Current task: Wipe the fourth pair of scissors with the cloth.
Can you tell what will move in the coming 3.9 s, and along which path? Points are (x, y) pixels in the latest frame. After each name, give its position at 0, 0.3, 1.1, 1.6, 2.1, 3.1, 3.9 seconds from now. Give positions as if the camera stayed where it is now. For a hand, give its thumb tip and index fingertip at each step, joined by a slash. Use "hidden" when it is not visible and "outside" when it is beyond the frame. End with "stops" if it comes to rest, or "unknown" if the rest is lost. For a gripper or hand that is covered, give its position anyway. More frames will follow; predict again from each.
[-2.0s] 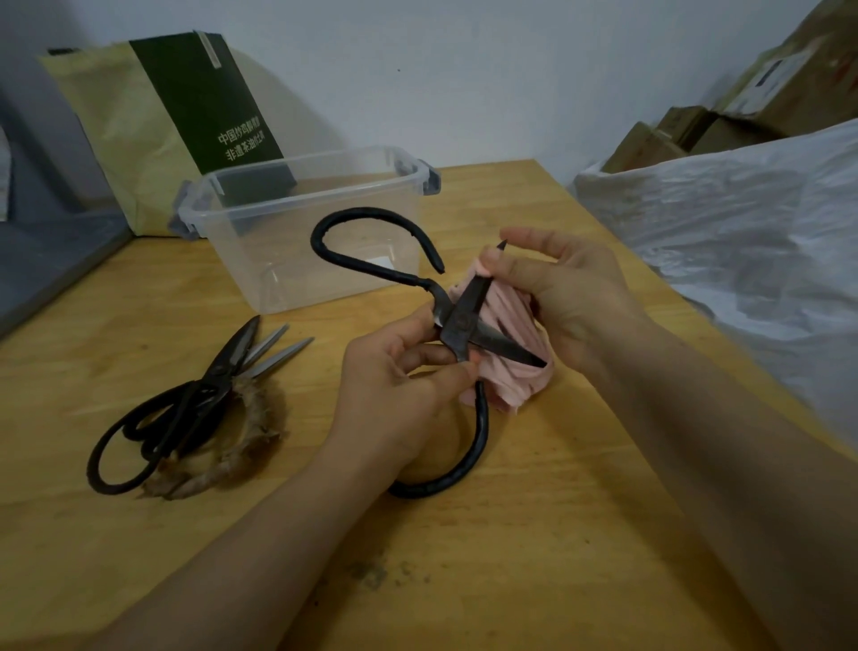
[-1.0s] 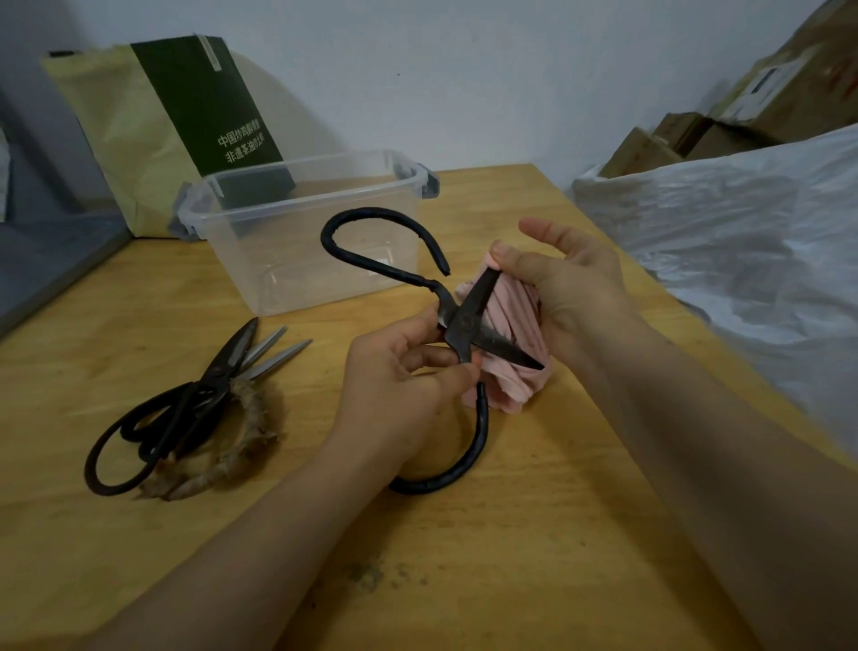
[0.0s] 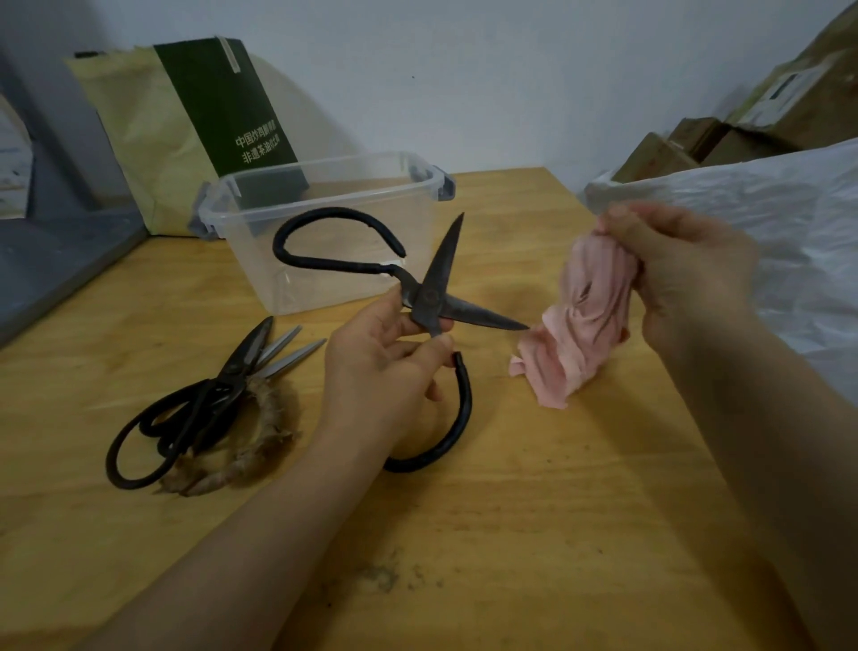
pink cloth: (582, 317) (506, 365) (418, 313) (469, 367) (507, 404) (493, 377) (494, 366)
left hand: (456, 340)/(441, 284) (462, 353)/(447, 281) (453, 356)/(456, 311) (460, 360)/(454, 302) (460, 360)/(453, 298) (460, 360)/(453, 299) (464, 362)/(459, 284)
right hand: (603, 209)/(612, 203) (436, 293)/(435, 273) (415, 337)/(407, 334) (427, 334)/(419, 330) (427, 328)/(419, 324) (458, 325)/(454, 333) (439, 314)/(452, 298)

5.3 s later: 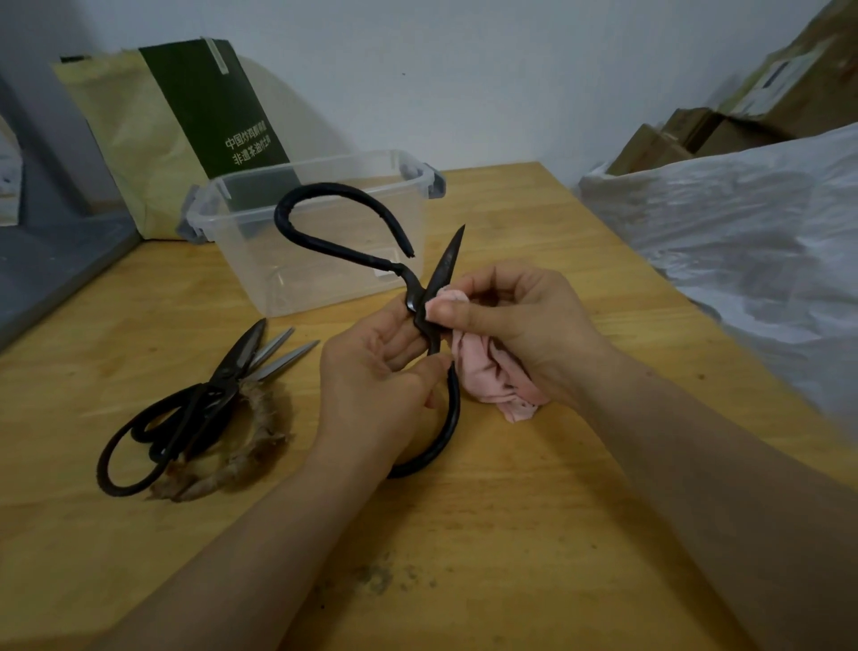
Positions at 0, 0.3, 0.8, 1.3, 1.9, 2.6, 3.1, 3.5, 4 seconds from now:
large black iron scissors: (422, 311) (427, 311) (364, 248) (387, 258) (411, 234) (378, 294) (412, 322) (428, 329) (409, 305)
pink cloth: (488, 365) (491, 351) (491, 349) (460, 360) (463, 355) (495, 355) (443, 298) (439, 285) (506, 361)
left hand: (455, 360)/(445, 287) (455, 362)/(443, 288) (389, 310)/(366, 229) (365, 304)/(293, 209) (358, 285)/(391, 284) (396, 302)/(405, 302) (409, 322)/(420, 347) (430, 322)/(444, 353) (412, 310)/(426, 339)
right hand: (432, 311)/(442, 296) (447, 284)/(461, 281) (484, 305)/(469, 281) (485, 234)/(450, 278) (503, 224)/(459, 246) (477, 360)/(486, 355) (426, 300)/(421, 242) (415, 267)/(437, 262) (450, 287)/(435, 315)

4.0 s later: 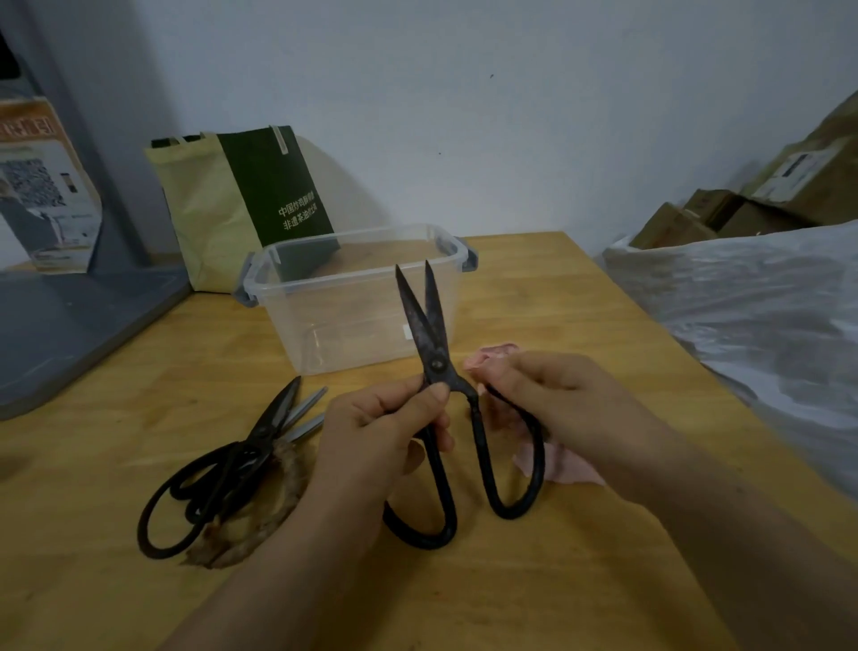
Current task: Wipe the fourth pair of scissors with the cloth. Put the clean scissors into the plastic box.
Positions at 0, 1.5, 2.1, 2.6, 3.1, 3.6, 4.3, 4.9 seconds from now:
large black iron scissors: (445, 383) (440, 188) (369, 282) (373, 321) stops
pink cloth: (536, 440) (526, 388) (526, 388) (526, 388) (526, 388) (526, 388) (512, 451) (486, 362)
scissors with cloth-wrapped handle: (253, 455) (253, 455) (253, 455) (253, 455) (261, 463) (240, 449) (408, 398) (444, 398)
left hand: (446, 387)/(461, 419) (281, 254)/(281, 227) (261, 275)/(265, 276) (235, 277)/(244, 277) (288, 485)/(251, 452) (240, 479)/(234, 404) (426, 455)/(405, 343) (472, 456)/(446, 338)
right hand: (484, 366)/(468, 392) (435, 203)/(434, 227) (363, 302)/(370, 288) (350, 291)/(360, 278) (312, 367)/(304, 368) (400, 377)/(391, 376) (472, 389)/(466, 370) (484, 317)/(474, 319)

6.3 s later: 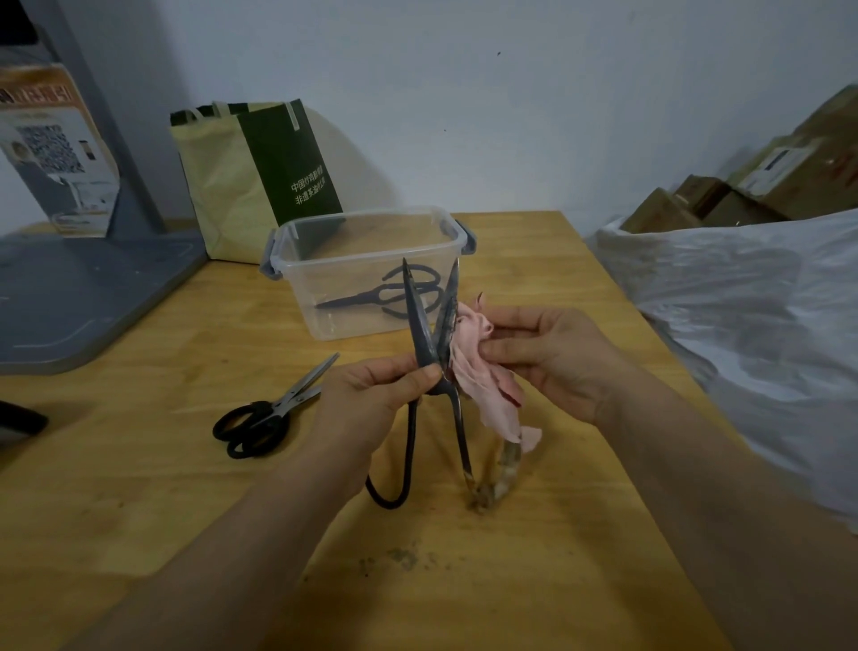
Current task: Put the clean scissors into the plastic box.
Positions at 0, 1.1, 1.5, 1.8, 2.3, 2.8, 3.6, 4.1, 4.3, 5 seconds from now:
pink cloth: (485, 373) (474, 383) (511, 364) (505, 399) stops
scissors with cloth-wrapped handle: (441, 387) (438, 380) (430, 372) (415, 353) (385, 299) (375, 198) (387, 292) stops
small silver-bladed scissors with black handles: (280, 408) (280, 408) (280, 408) (280, 408) (280, 408) (280, 408) (280, 408) (265, 411) (262, 420) (367, 176)
left hand: (437, 369)/(441, 358) (442, 356)/(442, 341) (433, 349)/(434, 339) (420, 337)/(423, 331) (395, 280)/(407, 272) (285, 238)/(280, 215) (247, 280)/(253, 260) (298, 454)/(266, 425) (300, 453)/(255, 435) (260, 238)/(248, 197)
right hand: (481, 363)/(470, 324) (449, 306)/(444, 337) (506, 276)/(482, 330) (469, 286)/(456, 326) (391, 266)/(377, 301) (368, 216)/(378, 200) (369, 241)/(361, 223) (336, 376)/(340, 384) (309, 407)/(323, 421) (369, 190)/(359, 181)

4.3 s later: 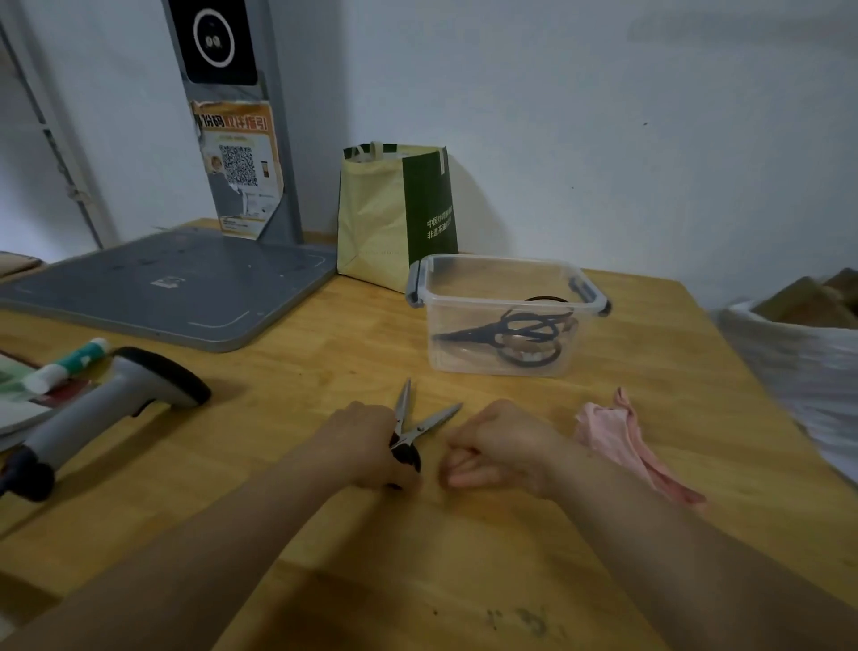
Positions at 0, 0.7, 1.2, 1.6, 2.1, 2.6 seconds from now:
pink cloth: (625, 446) (625, 446) (625, 446) (625, 446) (625, 446) (613, 475)
small silver-bladed scissors with black handles: (401, 440) (540, 234) (493, 299) (517, 298) stops
clear plastic box: (505, 315) (505, 315) (505, 315) (496, 305) (525, 278) (535, 276)
left hand: (425, 479)/(387, 452) (439, 276)/(431, 238) (471, 292)/(467, 287) (444, 303)/(439, 298) (483, 299)/(474, 247) (500, 400)/(476, 370)
right hand: (442, 438)/(448, 453) (541, 248)/(532, 237) (501, 295)/(494, 297) (503, 300)/(495, 287) (555, 280)/(532, 254) (611, 479)/(574, 457)

